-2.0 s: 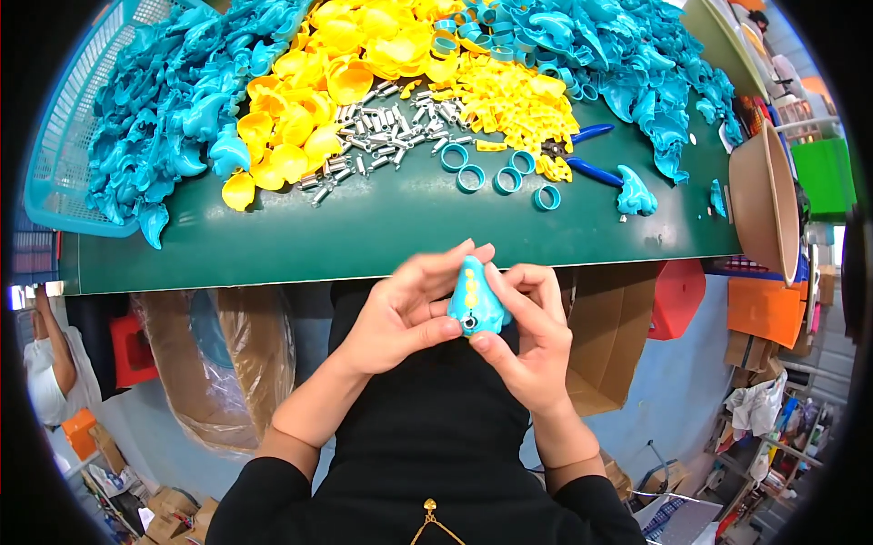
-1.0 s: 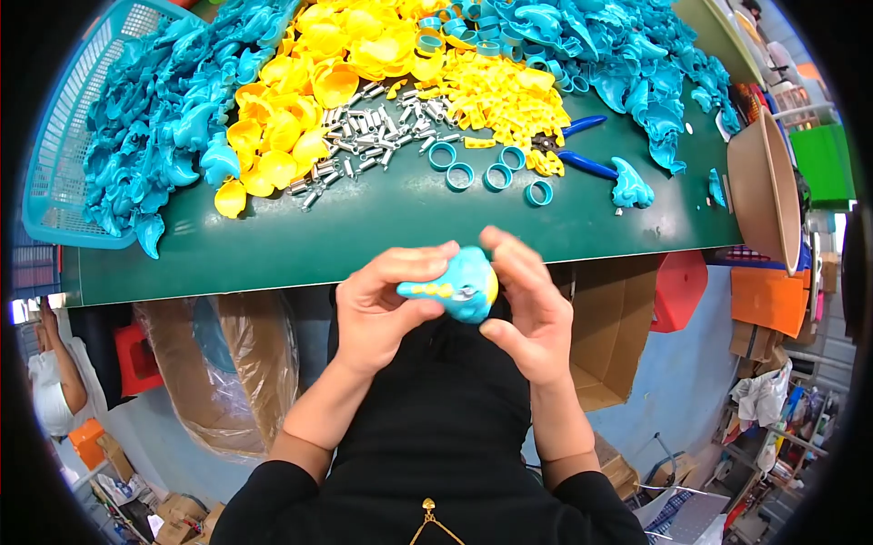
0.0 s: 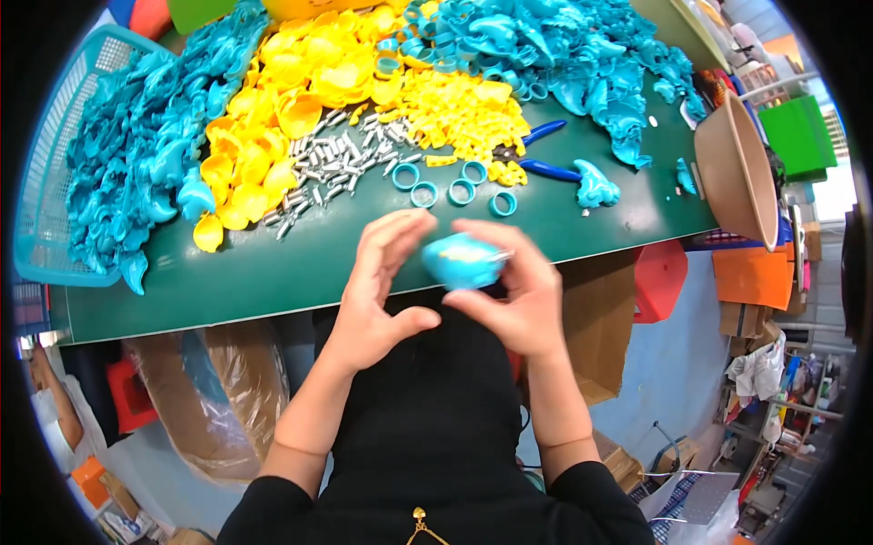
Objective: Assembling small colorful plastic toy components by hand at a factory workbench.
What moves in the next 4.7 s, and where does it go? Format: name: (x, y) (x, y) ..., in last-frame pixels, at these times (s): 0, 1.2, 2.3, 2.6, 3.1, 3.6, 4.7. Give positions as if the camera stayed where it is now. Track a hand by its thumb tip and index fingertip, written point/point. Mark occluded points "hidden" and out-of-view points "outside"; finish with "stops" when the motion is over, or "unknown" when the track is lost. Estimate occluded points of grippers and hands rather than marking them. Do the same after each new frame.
blue-handled cutters: (532, 151) (532, 151) (684, 120) (676, 119) stops
teal toy shell half: (595, 187) hidden (624, 228) (596, 180) stops
left hand: (446, 302)/(437, 235) (467, 262)/(473, 235) (592, 276)/(618, 231) (583, 261)/(591, 209) (602, 247)/(588, 189) (215, 187)/(205, 151) (364, 296)/(361, 285)
right hand: (466, 285)/(484, 215) (551, 196)/(556, 109) (668, 122)/(682, 114) (676, 148)/(684, 148) (651, 91)/(635, 81) (592, 167)/(625, 141) (393, 172)/(386, 162)

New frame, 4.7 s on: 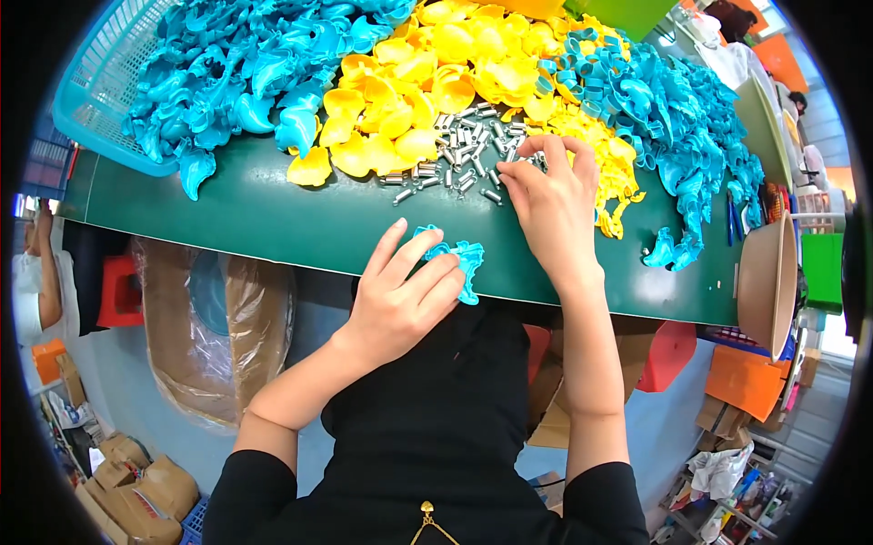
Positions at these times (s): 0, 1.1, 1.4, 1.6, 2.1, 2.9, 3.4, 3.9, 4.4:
teal toy body shell: (456, 263) (453, 277) (447, 272) (459, 271) (486, 274) (485, 270) (473, 271) (466, 263) (460, 259)
small metal pin: hidden hidden (477, 271) (489, 262) (507, 252) (508, 250) (504, 281) hidden hidden
small yellow plastic strip: hidden hidden hidden hidden (566, 232) (504, 271) (483, 297) stops
yellow domed plastic piece: hidden hidden hidden hidden hidden hidden hidden (494, 251) (475, 247)
left hand: (447, 289)/(452, 278) (442, 294)/(449, 288) (437, 292)/(447, 283) (445, 301)/(459, 284) (474, 304)/(485, 282) (472, 301)/(486, 282) (462, 302)/(469, 292) (463, 297)/(468, 287) (463, 296)/(469, 284)
right hand: (510, 183)/(509, 173) (485, 283)/(491, 277) (484, 272)/(499, 248) (560, 220)/(565, 202) (574, 245)/(579, 236) (508, 287)/(513, 278) (540, 116)/(564, 124) (517, 252)/(513, 234) (494, 256)/(493, 239)

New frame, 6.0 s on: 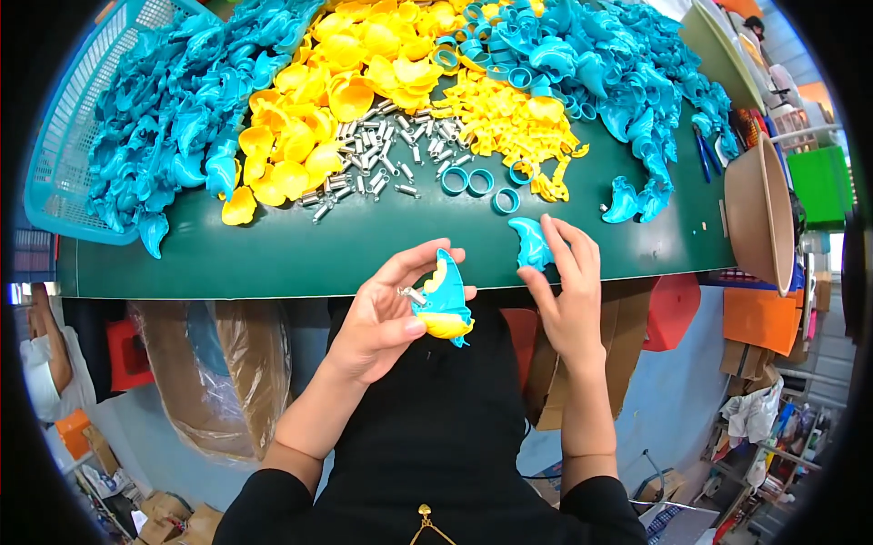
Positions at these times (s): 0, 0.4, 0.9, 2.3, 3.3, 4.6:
teal toy body shell: (443, 293) (457, 300) (467, 300) (469, 277) (513, 190) hidden
teal toy shell half: (532, 244) (492, 298) hidden hidden hidden hidden
teal toy shell half: (221, 170) (221, 170) (221, 170) (221, 170) (221, 170) (432, 277)
small metal pin: (413, 294) (445, 322) (422, 283) (503, 267) hidden hidden
small yellow plastic strip: (436, 275) (461, 291) hidden (467, 269) hidden hidden
yellow domed plastic piece: (445, 324) (465, 336) (467, 298) hidden hidden hidden
left hand: (424, 324)/(442, 242) (460, 347)/(456, 248) (448, 313)/(445, 239) (455, 292)/(456, 244) (426, 258)/(440, 248) (415, 302)/(423, 288)
right hand: (531, 263)/(541, 227) (468, 330)/(494, 269) (443, 346)/(471, 272) (470, 301)/(494, 234) (505, 213)/(530, 167) (490, 229)/(492, 216)

